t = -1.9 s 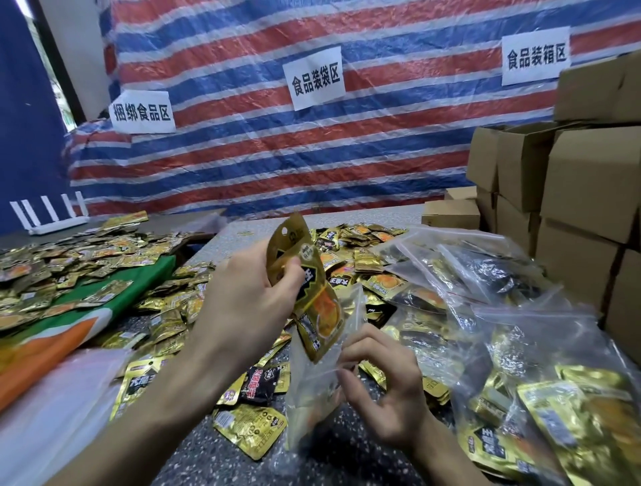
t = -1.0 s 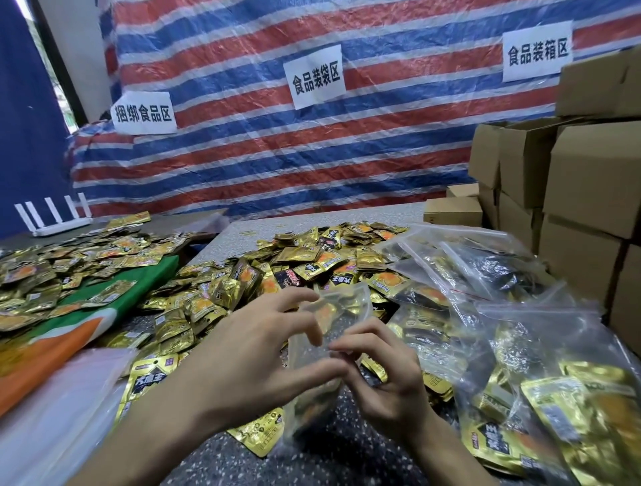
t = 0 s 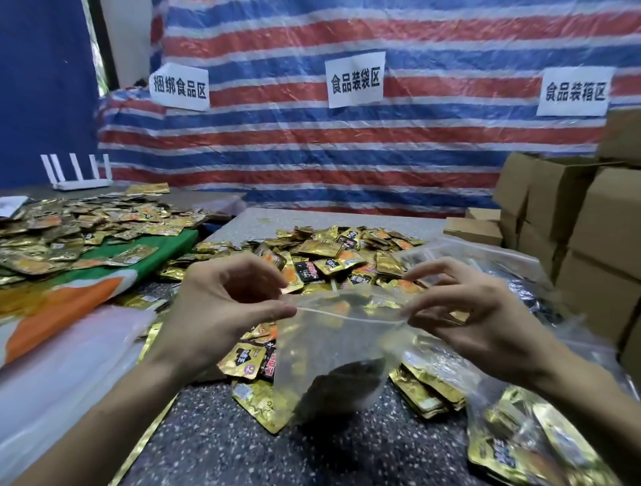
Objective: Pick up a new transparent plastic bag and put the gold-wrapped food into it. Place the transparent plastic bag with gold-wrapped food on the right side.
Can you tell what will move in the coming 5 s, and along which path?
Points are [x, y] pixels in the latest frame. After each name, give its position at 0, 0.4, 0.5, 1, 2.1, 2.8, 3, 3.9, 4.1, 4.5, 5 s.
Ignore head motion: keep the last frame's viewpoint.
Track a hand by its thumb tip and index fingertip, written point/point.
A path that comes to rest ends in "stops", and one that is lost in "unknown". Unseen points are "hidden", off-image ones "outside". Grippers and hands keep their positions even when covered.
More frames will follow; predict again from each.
transparent zip bag: [339, 359] [342, 375] [344, 372] [329, 389] [371, 390] [445, 377] [512, 386] [504, 391] [475, 396] stops
gold food packet: [343, 386] [358, 396] [359, 394] [347, 397] [379, 407] [423, 398] [490, 411] [494, 399] [475, 405] stops
transparent zip bag: hidden hidden hidden hidden hidden hidden hidden hidden hidden [41, 401] outside
left hand: [299, 317]/[291, 294] [293, 306]/[282, 290] [301, 304]/[288, 287] [331, 306]/[305, 302] [321, 309]/[328, 323] [328, 295]/[334, 308] [360, 298]/[365, 313] [457, 310]/[465, 309] [443, 317]/[438, 294] [264, 330]/[264, 319] [96, 377]/[96, 383]
right hand: [408, 324]/[399, 322] [434, 319]/[425, 293] [430, 318]/[429, 294] [331, 305]/[329, 301] [383, 325]/[389, 328] [477, 347]/[477, 351] [550, 357]/[537, 359] [497, 330]/[505, 315] [465, 338]/[472, 328] [365, 341]/[365, 332] [321, 349]/[318, 343]

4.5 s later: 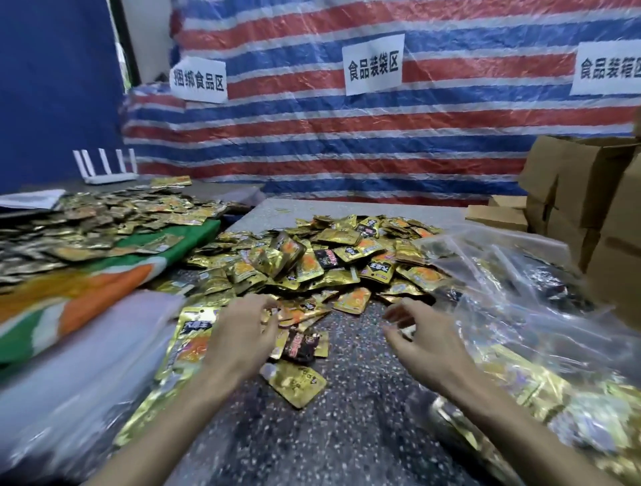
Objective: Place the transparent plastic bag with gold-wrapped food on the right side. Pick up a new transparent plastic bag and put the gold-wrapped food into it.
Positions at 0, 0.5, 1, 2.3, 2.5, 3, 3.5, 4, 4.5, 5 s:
transparent zip bag: [90, 371] [49, 381] [163, 279] [340, 382] [338, 380] [302, 312] [327, 235] [359, 240] [355, 245] [352, 245]
gold food packet: [280, 256] [280, 256] [280, 256] [280, 256] [280, 256] [280, 256] [287, 244] [279, 247] [316, 204] [338, 219]
left hand: [286, 312]/[286, 302] [134, 354]/[133, 359] [193, 285]/[189, 292] [350, 357]/[336, 378] [322, 328]/[333, 349] [292, 279]/[323, 289] [306, 251]/[296, 248] [289, 252]/[280, 243] [282, 183]/[296, 194] [314, 172]/[318, 203]
right hand: [385, 324]/[385, 316] [342, 331]/[339, 325] [340, 325]/[341, 325] [381, 385]/[377, 353] [396, 367]/[384, 336] [354, 325]/[349, 316] [355, 256]/[358, 268] [382, 267]/[375, 278] [381, 269]/[374, 272] [370, 267]/[362, 272]

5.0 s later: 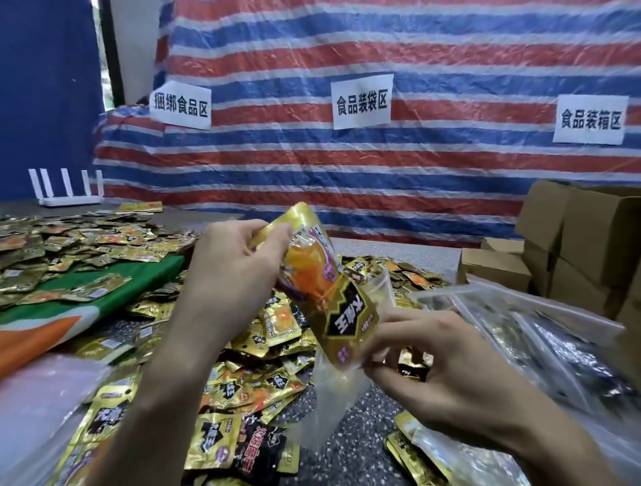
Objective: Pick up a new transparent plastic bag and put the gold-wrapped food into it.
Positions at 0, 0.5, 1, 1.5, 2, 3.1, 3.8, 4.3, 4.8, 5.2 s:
transparent zip bag: [343, 376] [359, 358] [375, 367] [373, 363] [372, 363] [359, 387] [366, 387] [357, 387] [344, 387] [347, 385]
gold food packet: [320, 286] [350, 383] [361, 402] [363, 397] [362, 396] [366, 422] [363, 416] [356, 420] [312, 424] [311, 415]
gold food packet: [280, 321] [280, 321] [280, 321] [274, 310] [267, 293] [324, 276] [376, 397] [362, 400] [350, 406] [364, 408]
left hand: [289, 218]/[293, 260] [370, 292]/[352, 288] [286, 262]/[283, 266] [284, 354]/[296, 312] [262, 282]/[266, 282] [254, 192]/[270, 216] [373, 319]/[346, 334] [357, 337]/[339, 331] [323, 313]/[341, 317] [310, 309]/[326, 303]
right hand: [367, 367]/[354, 374] [372, 344]/[362, 345] [390, 330]/[388, 338] [388, 338]/[385, 344] [385, 340]/[381, 344] [364, 358]/[358, 362] [368, 323]/[365, 326] [364, 315]/[370, 321] [416, 371]/[411, 360] [417, 351]/[416, 346]

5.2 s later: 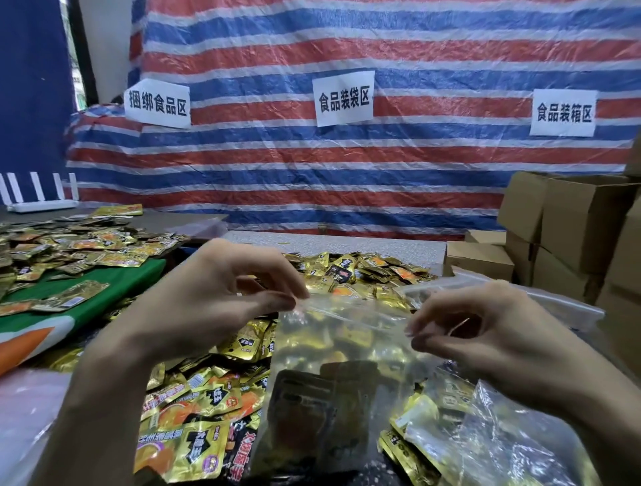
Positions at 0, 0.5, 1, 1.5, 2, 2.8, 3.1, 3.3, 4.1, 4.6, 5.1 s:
transparent zip bag: [335, 386] [348, 377] [351, 393] [357, 417] [364, 424] [361, 425] [361, 423] [357, 424] [360, 425] [359, 424] [357, 416]
gold food packet: [298, 421] [302, 406] [330, 417] [345, 442] [347, 454] [336, 446] [339, 461] [338, 456] [338, 452] [336, 451] [324, 445]
gold food packet: [353, 411] [361, 417] [378, 414] [382, 413] [387, 422] [395, 437] [391, 441] [384, 441] [391, 438] [389, 436] [390, 446]
left hand: [295, 309]/[311, 302] [291, 300]/[287, 271] [337, 315]/[333, 293] [357, 331]/[358, 314] [362, 333]/[355, 350] [354, 339]/[346, 348] [357, 340]/[344, 354] [352, 334]/[339, 352] [353, 344]/[348, 350] [351, 343]/[343, 349] [326, 324]/[333, 328]
right hand: [406, 346]/[404, 342] [427, 343]/[423, 312] [369, 337]/[364, 289] [357, 341]/[362, 340] [355, 347]/[363, 352] [364, 359]/[372, 362] [353, 363]/[362, 365] [371, 367]/[380, 367] [363, 354]/[368, 355] [353, 345]/[362, 350] [382, 346]/[391, 356]

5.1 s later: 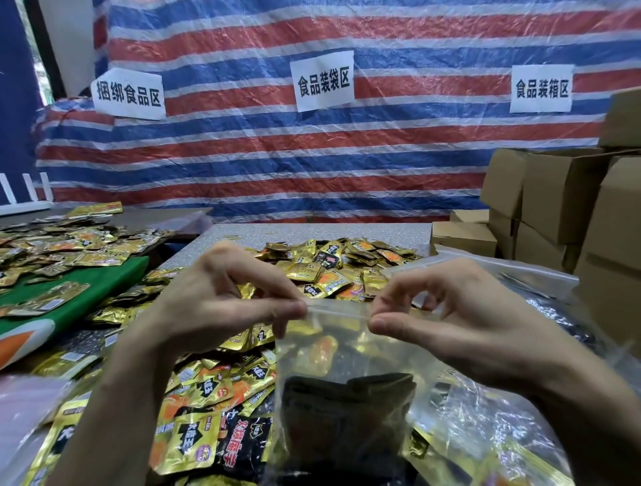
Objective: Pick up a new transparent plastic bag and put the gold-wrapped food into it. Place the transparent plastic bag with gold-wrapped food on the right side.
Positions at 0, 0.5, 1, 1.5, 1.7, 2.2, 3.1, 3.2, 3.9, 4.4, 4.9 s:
transparent zip bag: [346, 396] [345, 381] [378, 375] [443, 403] [409, 424] stops
gold food packet: [316, 426] [302, 411] [329, 383] [415, 383] [383, 387] stops
gold food packet: [379, 421] [370, 417] [385, 422] [424, 431] [398, 442] stops
transparent zip bag: hidden hidden hidden hidden hidden outside [21, 328] [132, 317] [388, 340] [326, 309] [297, 348]
left hand: [306, 306]/[314, 310] [274, 297]/[288, 296] [325, 272]/[326, 276] [453, 317]/[466, 317] [440, 321]/[457, 305] [121, 377]/[119, 359] [102, 342]/[92, 347] [190, 344]/[181, 351] [395, 313]/[396, 338] [300, 241]/[329, 259] [312, 272]/[332, 286]
right hand: [362, 324]/[372, 334] [412, 323]/[418, 330] [448, 337]/[461, 339] [466, 311]/[487, 324] [418, 309]/[422, 314] [330, 345]/[327, 334] [326, 346]/[313, 356] [333, 299]/[317, 340] [386, 325]/[401, 345] [377, 305]/[380, 256] [359, 333]/[350, 308]

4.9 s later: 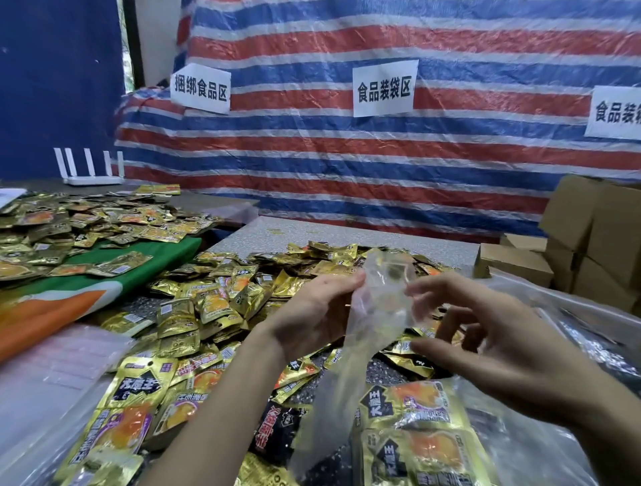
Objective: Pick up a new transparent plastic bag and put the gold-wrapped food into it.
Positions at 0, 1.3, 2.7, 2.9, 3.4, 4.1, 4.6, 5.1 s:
transparent zip bag: [356, 346] [388, 377] [382, 398] [373, 410] [356, 372] [353, 379] [358, 382] [355, 393]
gold food packet: hidden [323, 257] [330, 326] [361, 365] [348, 401] [337, 413] [339, 411] [337, 416]
gold food packet: hidden hidden hidden hidden hidden [256, 289] [311, 241] [351, 340]
left hand: [366, 276]/[381, 293] [298, 250]/[305, 253] [342, 300]/[329, 274] [362, 291]/[348, 279] [265, 245]/[270, 247] [257, 289]/[262, 290] [281, 226]/[290, 204] [347, 295]/[356, 298]
right hand: [416, 342]/[408, 317] [407, 354]/[413, 359] [366, 363]/[379, 354] [346, 342]/[363, 335] [395, 309]/[403, 305] [388, 324]/[397, 323] [387, 325]/[397, 324] [369, 318]/[386, 319]

